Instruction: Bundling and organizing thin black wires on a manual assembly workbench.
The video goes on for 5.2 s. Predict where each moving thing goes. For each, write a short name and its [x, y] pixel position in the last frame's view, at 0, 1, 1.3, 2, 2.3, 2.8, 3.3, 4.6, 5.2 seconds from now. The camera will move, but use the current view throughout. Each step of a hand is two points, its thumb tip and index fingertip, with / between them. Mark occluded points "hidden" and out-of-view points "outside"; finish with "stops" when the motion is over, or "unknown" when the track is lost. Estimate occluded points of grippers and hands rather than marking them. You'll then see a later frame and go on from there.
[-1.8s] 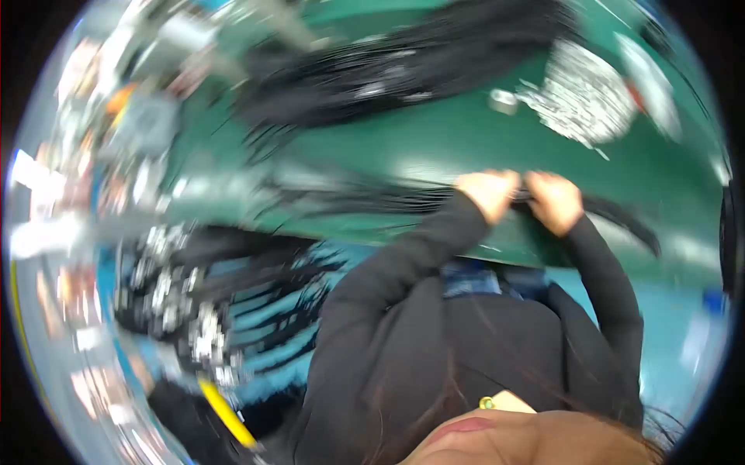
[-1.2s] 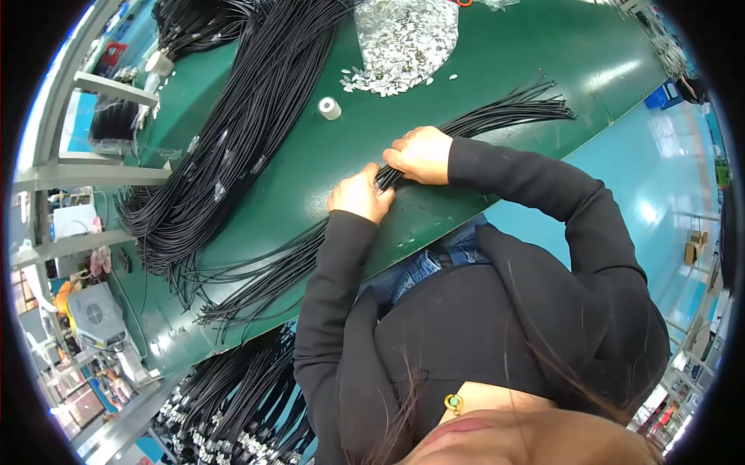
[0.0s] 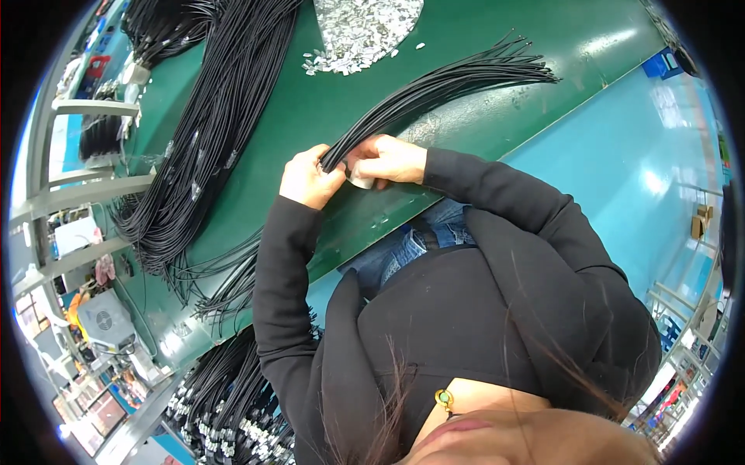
black wire bundle with white labels: [314, 172] [324, 185] [329, 190] [321, 191] [327, 188] [332, 192] [330, 191] stops
small roll of clear tape: [361, 178] [369, 181] [351, 151] [369, 178] [376, 189] [360, 151] [358, 158] [346, 146] [367, 168]
left hand: [341, 168]/[336, 160] [345, 174]/[339, 158] [349, 180]/[340, 162] [353, 189]/[354, 184] [350, 173]/[341, 168] [362, 188]/[355, 177] [352, 176]/[340, 170] [358, 185]/[351, 177] [355, 185]/[349, 177]
right hand: [354, 172]/[344, 168] [357, 162]/[356, 173] [367, 153]/[359, 175] [361, 169]/[354, 161] [363, 169]/[366, 187] [374, 170]/[365, 150] [375, 180]/[366, 177] [374, 159]/[363, 140] [361, 175]/[356, 178]

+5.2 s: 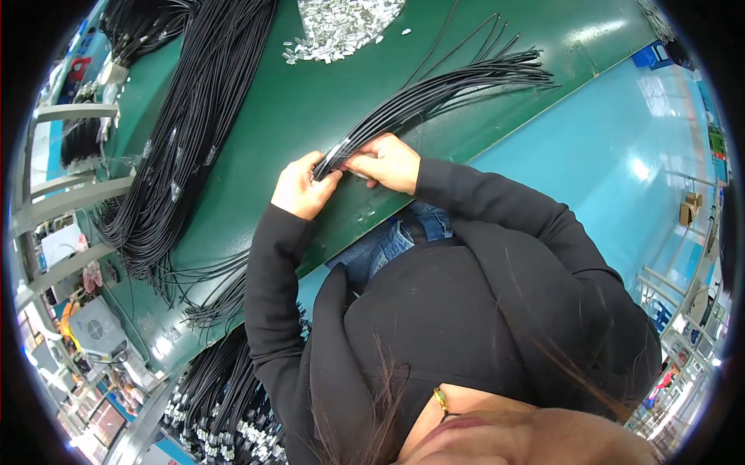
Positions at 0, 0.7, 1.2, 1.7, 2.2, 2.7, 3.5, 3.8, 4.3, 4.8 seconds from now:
black wire bundle with white labels: [309, 183] [312, 173] [312, 162] [314, 153] [314, 153] [311, 147] [323, 151] [322, 148] [322, 137] [327, 137]
small roll of clear tape: [351, 159] [382, 192] [395, 211] [365, 184] [375, 195] [327, 204] [294, 165] [325, 178] [322, 190] [326, 182]
left hand: [340, 177]/[333, 169] [328, 168]/[314, 157] [332, 158]/[316, 144] [352, 171]/[347, 169] [299, 189]/[278, 177] [289, 203]/[278, 186] [304, 204]/[296, 197] [305, 202]/[299, 196] [307, 181]/[295, 177] [309, 184]/[298, 178]
right hand: [345, 166]/[340, 169] [364, 204]/[363, 211] [372, 174]/[363, 194] [355, 163]/[340, 155] [352, 183]/[351, 193] [304, 190]/[306, 198] [317, 190]/[306, 166] [311, 191]/[313, 174] [325, 200]/[333, 179] [328, 191]/[332, 167]

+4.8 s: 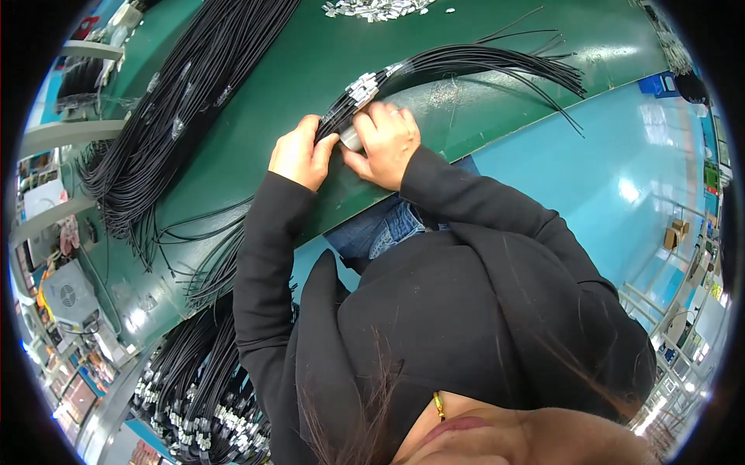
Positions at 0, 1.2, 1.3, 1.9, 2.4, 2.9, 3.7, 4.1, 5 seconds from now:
black wire bundle with white labels: [362, 90] [353, 82] [352, 81] [328, 114] [349, 77] [350, 96] [369, 105] [364, 107] [331, 121]
small roll of clear tape: [352, 137] [341, 119] [339, 121] [336, 117] [334, 114] [342, 149] [352, 154] [325, 117] [280, 60]
left hand: [333, 136]/[321, 129] [326, 132]/[320, 115] [324, 133]/[318, 117] [326, 131]/[303, 119] [320, 123]/[309, 107] [321, 147]/[321, 131] [337, 142]/[325, 143] [331, 122]/[322, 134] [194, 234]/[175, 223]
right hand: [352, 147]/[362, 122] [339, 126]/[355, 108] [335, 137]/[348, 115] [301, 109]/[311, 91] [350, 119]/[355, 115] [336, 145]/[330, 149] [313, 144]/[327, 164] [280, 66]/[282, 56] [464, 122]/[454, 98]

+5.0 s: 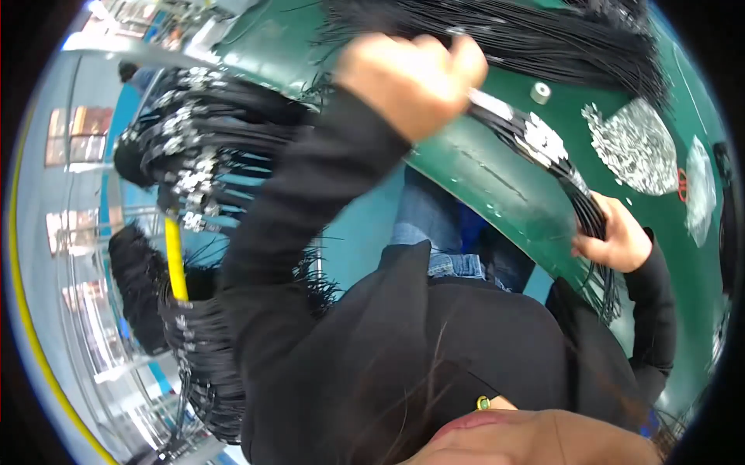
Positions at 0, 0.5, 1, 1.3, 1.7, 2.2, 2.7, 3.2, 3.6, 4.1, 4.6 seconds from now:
black wire bundle with white labels: [542, 139] [58, 185] [166, 170] [163, 171] [172, 169] [171, 184] [168, 202] [165, 217] [171, 216] [167, 215] [155, 231]
left hand: [433, 71]/[437, 55] [52, 189]/[43, 189] [150, 172]/[149, 168] [149, 172]/[148, 167] [156, 171]/[154, 171] [155, 179]/[153, 177] [154, 185]/[151, 184] [152, 187]/[149, 188] [154, 187]/[151, 189] [153, 188]/[149, 188] [149, 198]/[146, 196]
right hand: [574, 230]/[584, 217] [269, 180]/[274, 165] [232, 230]/[211, 232] [157, 269]/[146, 285] [264, 113]/[248, 90] [370, 81]/[373, 38] [369, 96]/[373, 59] [312, 66]/[299, 49] [186, 84]/[187, 74] [231, 71]/[233, 45] unknown

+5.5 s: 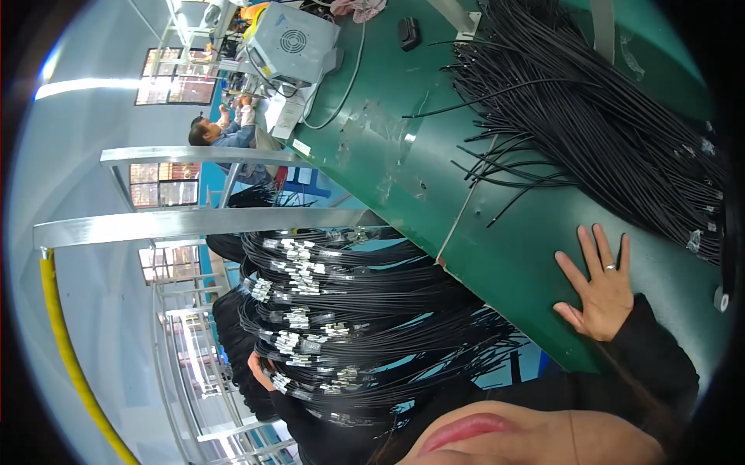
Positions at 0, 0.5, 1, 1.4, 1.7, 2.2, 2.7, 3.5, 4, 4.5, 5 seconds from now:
black wire bundle with white labels: [281, 381] [284, 350] [282, 382] stops
left hand: [265, 354]/[259, 348] [262, 340]/[249, 323] [596, 369]/[615, 341] [599, 315]/[628, 273] [556, 169]/[478, 148] [700, 208]/[693, 179] [682, 145]/[673, 113] [692, 147]/[685, 132] [689, 147]/[686, 132] [703, 161]/[700, 135] [692, 151]/[693, 123]
right hand: [565, 308]/[568, 255] [565, 288]/[569, 243] [637, 370]/[667, 336] [656, 406]/[683, 379] [655, 413]/[679, 391] [660, 400]/[666, 394] [708, 295]/[716, 271] unknown

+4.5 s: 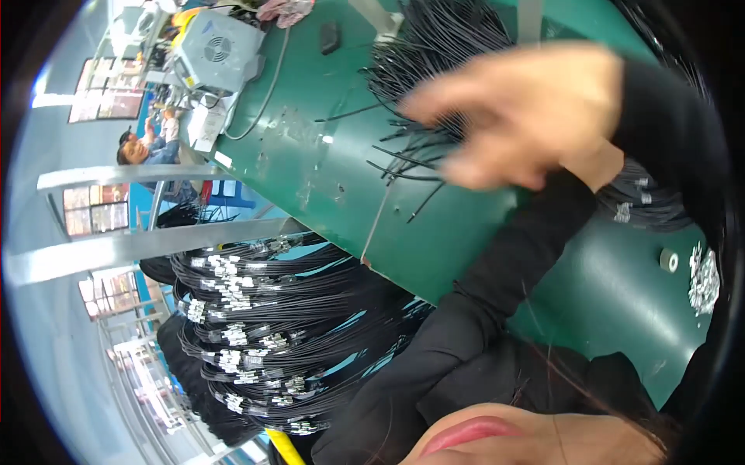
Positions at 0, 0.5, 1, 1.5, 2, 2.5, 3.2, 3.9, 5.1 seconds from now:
black wire bundle with tape band: [644, 124] [651, 119] [658, 116] [630, 127] [614, 325] [594, 282] [603, 315] [615, 331] [619, 320]
left hand: [633, 139]/[631, 115] [621, 131]/[623, 105] [638, 125]/[632, 103] [597, 105]/[596, 96] [572, 303]/[578, 295] [496, 218]/[491, 217] [591, 324]/[590, 302] [606, 336]/[602, 313] [614, 324]/[605, 306]
right hand: [464, 198]/[447, 146] [436, 121]/[413, 91] [684, 141]/[677, 115] unknown

